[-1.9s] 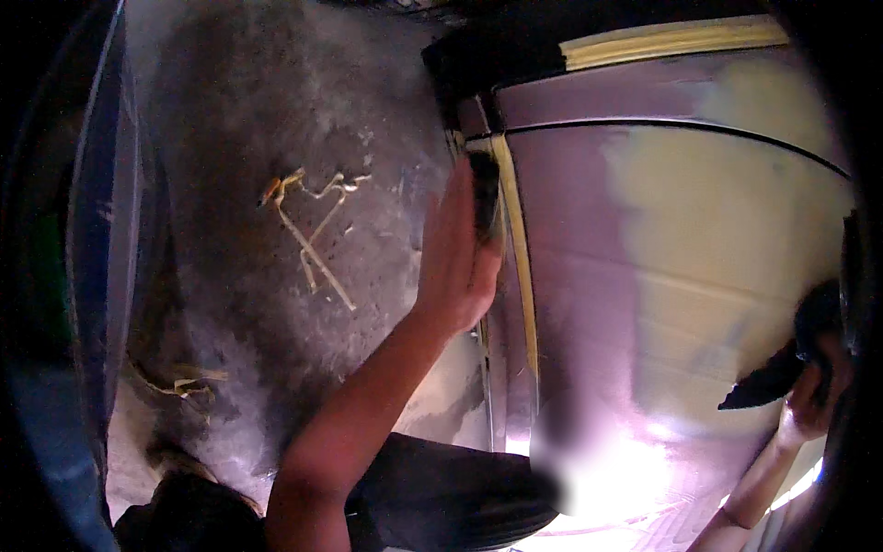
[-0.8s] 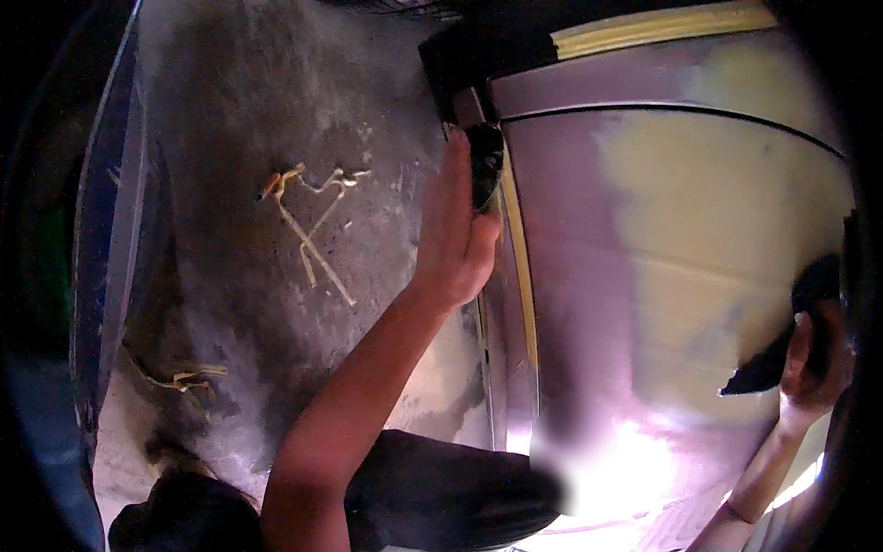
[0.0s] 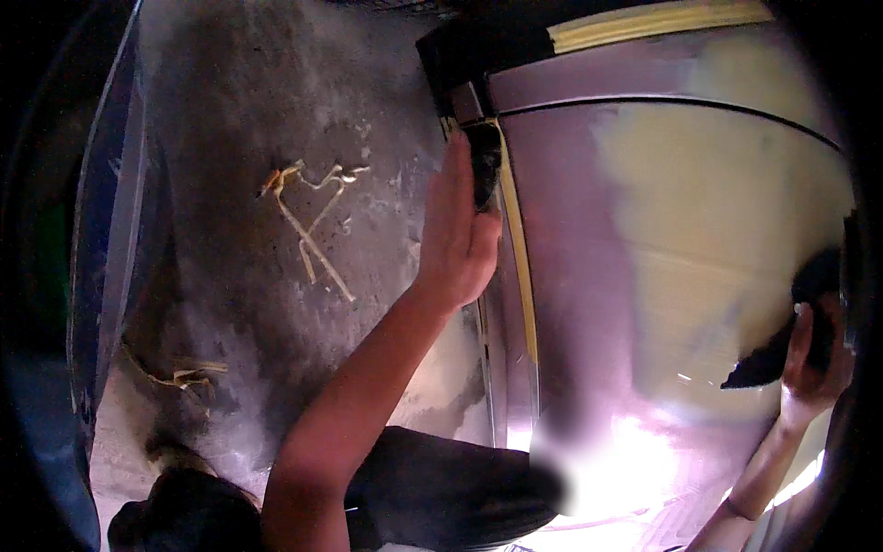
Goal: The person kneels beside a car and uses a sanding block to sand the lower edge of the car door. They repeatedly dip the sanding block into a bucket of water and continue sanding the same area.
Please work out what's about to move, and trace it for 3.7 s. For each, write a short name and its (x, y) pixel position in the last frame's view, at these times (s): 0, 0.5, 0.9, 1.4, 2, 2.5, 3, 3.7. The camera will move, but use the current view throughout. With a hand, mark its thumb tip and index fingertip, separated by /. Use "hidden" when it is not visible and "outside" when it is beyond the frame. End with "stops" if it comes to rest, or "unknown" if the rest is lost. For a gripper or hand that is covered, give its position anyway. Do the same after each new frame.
black sandpaper sheet: (483, 164) (486, 187) (490, 183) (490, 163) (499, 165) (489, 165) (492, 224) (483, 208)
left hand: (489, 213)/(459, 142) (494, 225)/(458, 153) (493, 221)/(459, 149) (494, 213)/(459, 142) (502, 215)/(464, 143) (493, 217)/(460, 140) (496, 256)/(468, 184) (486, 264)/(461, 184)

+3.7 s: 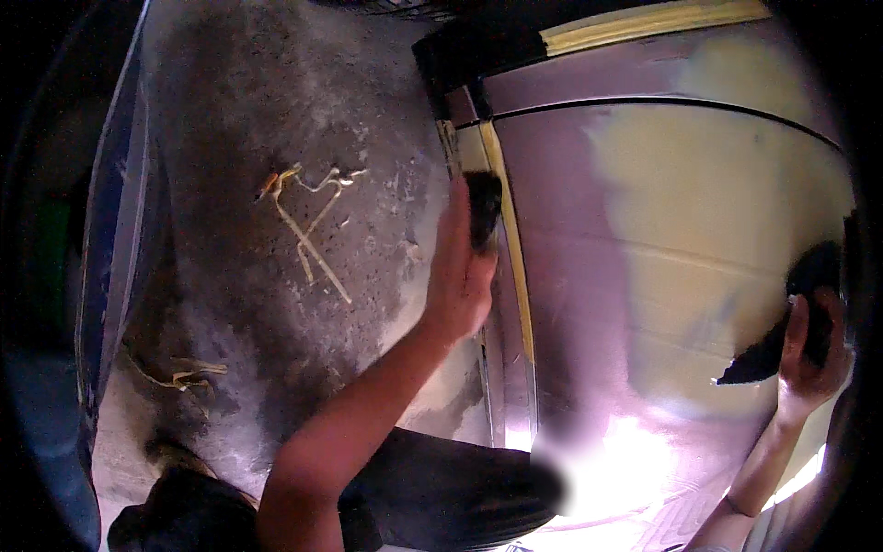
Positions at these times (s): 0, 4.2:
black sandpaper sheet: (481, 208) (487, 250)
left hand: (485, 264)/(460, 185) (501, 296)/(494, 231)

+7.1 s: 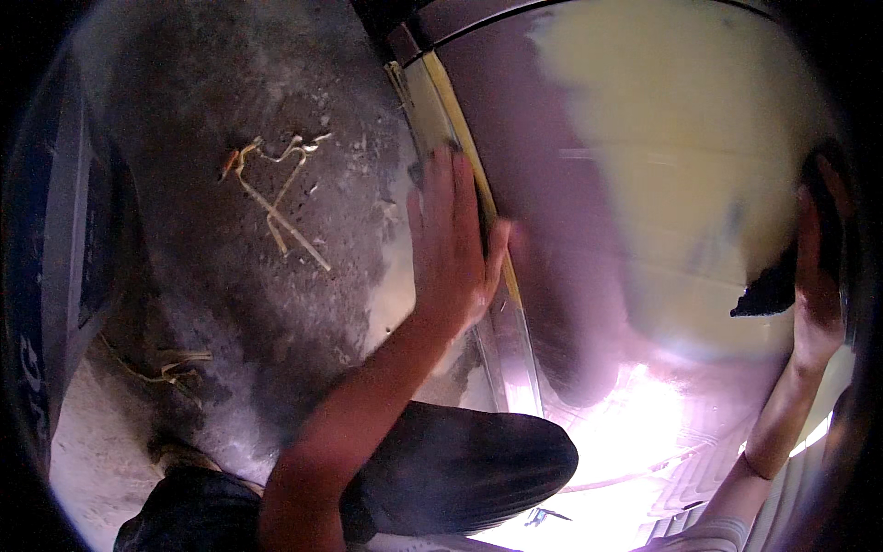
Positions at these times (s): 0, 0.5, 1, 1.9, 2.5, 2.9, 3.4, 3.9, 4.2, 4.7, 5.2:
black sandpaper sheet: (435, 166) (425, 139) (434, 140) hidden hidden hidden hidden (440, 204) (434, 185) (424, 153) (445, 151)
dark blue cloth: hidden hidden hidden (795, 257) (795, 247) (793, 250) (792, 254) (781, 246) (788, 253) (780, 246) (788, 253)
left hand: (506, 230)/(460, 168) (491, 195)/(452, 132) (491, 194)/(449, 131) (514, 242)/(456, 177) (511, 189)/(450, 134) (506, 192)/(445, 139) (513, 224)/(452, 164) (516, 254)/(462, 190) (507, 186)/(446, 124) (497, 204)/(444, 138) (513, 208)/(447, 144)

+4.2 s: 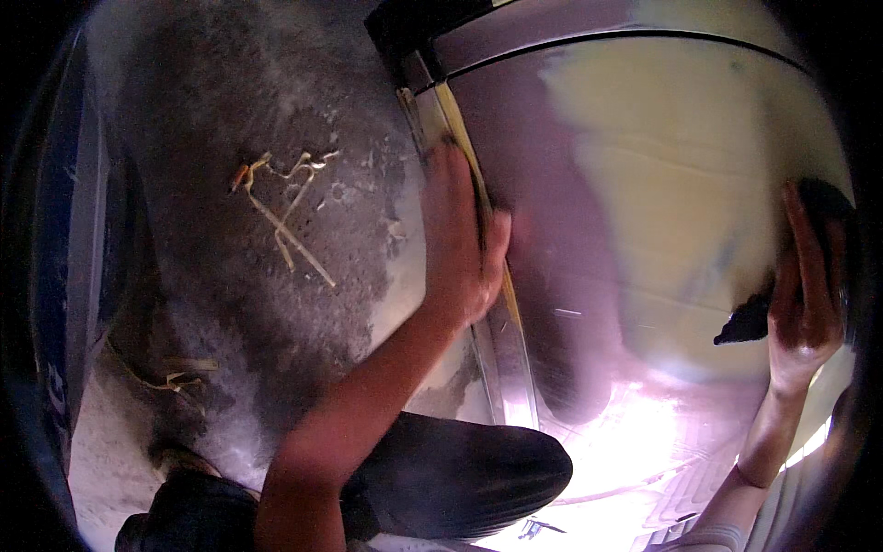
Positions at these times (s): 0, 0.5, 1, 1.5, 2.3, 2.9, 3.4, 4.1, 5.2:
black sandpaper sheet: (439, 209) (429, 177) (449, 176) hidden hidden hidden (459, 222) (410, 276) (334, 293)
dark blue cloth: (778, 276) (770, 271) (778, 276) (778, 280) (777, 282) (777, 278) (776, 273) (594, 51) (407, 354)
left hand: (508, 211)/(451, 149) (498, 228)/(449, 163) (514, 232)/(451, 168) (516, 200)/(447, 149) (512, 204)/(445, 160) (495, 199)/(436, 160) (510, 245)/(449, 205) (424, 280)/(400, 251) (319, 276)/(334, 266)
right hand: (800, 246)/(793, 209) (799, 240)/(790, 201) (795, 240)/(791, 208) (792, 239)/(791, 214) (787, 238)/(786, 214) (789, 234)/(790, 207) (791, 232)/(791, 206) (516, 97)/(502, 60) (384, 358)/(404, 302)

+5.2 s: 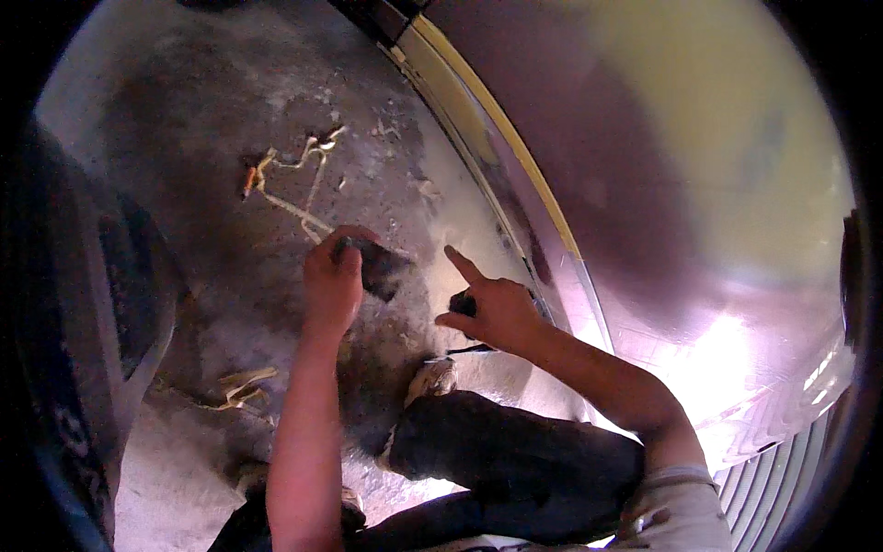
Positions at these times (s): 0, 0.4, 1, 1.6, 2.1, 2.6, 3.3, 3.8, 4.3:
black sandpaper sheet: (375, 266) (450, 287) (482, 300) (448, 287) (358, 281) (403, 372) (495, 525) (541, 521) (532, 549)
dark blue cloth: (466, 312) (481, 339) (502, 345) (503, 353) (424, 330) (441, 422) outside outside outside
dark bucket with blue handle: (76, 324) (76, 324) (76, 324) (76, 324) (76, 324) (76, 324) (64, 311) hidden (156, 493)
left hand: (354, 253)/(368, 239) (449, 238)/(436, 216) (495, 40)/(401, 38) (554, 159)/(458, 138) (541, 251)/(495, 225) (260, 359)/(170, 261) unknown
right hand: (442, 322)/(451, 258) (461, 304)/(466, 313) (491, 318)/(489, 328) (481, 320)/(481, 311) (394, 302)/(406, 295) (362, 375)/(377, 380) (516, 547)/(518, 546) (554, 538)/(545, 541) outside

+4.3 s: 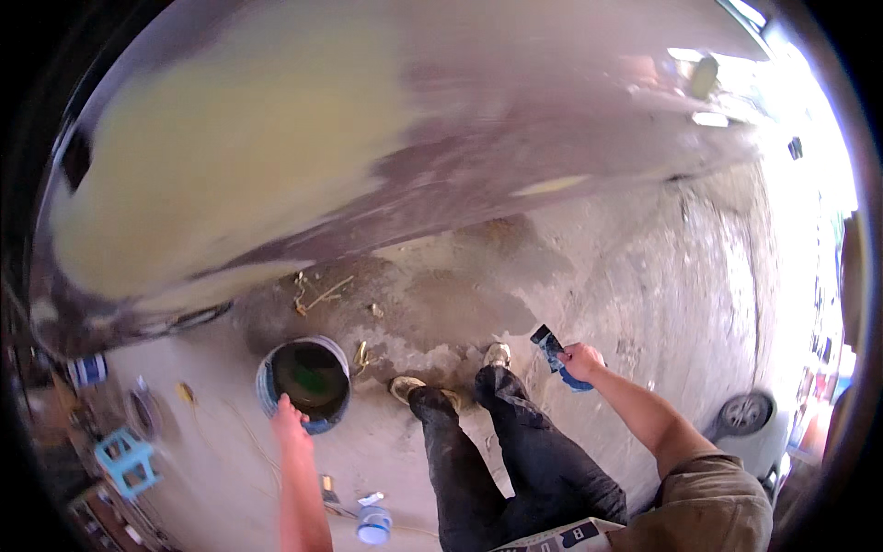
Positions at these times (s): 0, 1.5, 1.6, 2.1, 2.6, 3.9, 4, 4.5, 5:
black sandpaper sheet: (549, 345) (611, 354) (627, 347) (634, 282) (579, 253) (557, 239) (555, 240) (563, 244) (552, 235)
dark blue cloth: (577, 377) (589, 383) (601, 369) (605, 304) (567, 296) hidden hidden hidden hidden
dark bucket with blue handle: (305, 384) (561, 291) stops
left hand: (284, 393)/(288, 407) (576, 317)/(564, 313) (573, 343)/(571, 324) (561, 339)/(566, 331) (581, 245)/(584, 247) (562, 222)/(573, 233) (562, 223)/(571, 233) (572, 229)/(578, 234) (562, 219)/(570, 227)
right hand: (559, 357)/(564, 362) (609, 366)/(598, 375) (622, 357)/(611, 367) (629, 292)/(618, 293) (578, 268)/(571, 279) (512, 290)/(513, 281) (512, 288)/(513, 277) (515, 295)/(515, 281) (518, 279)/(520, 268)

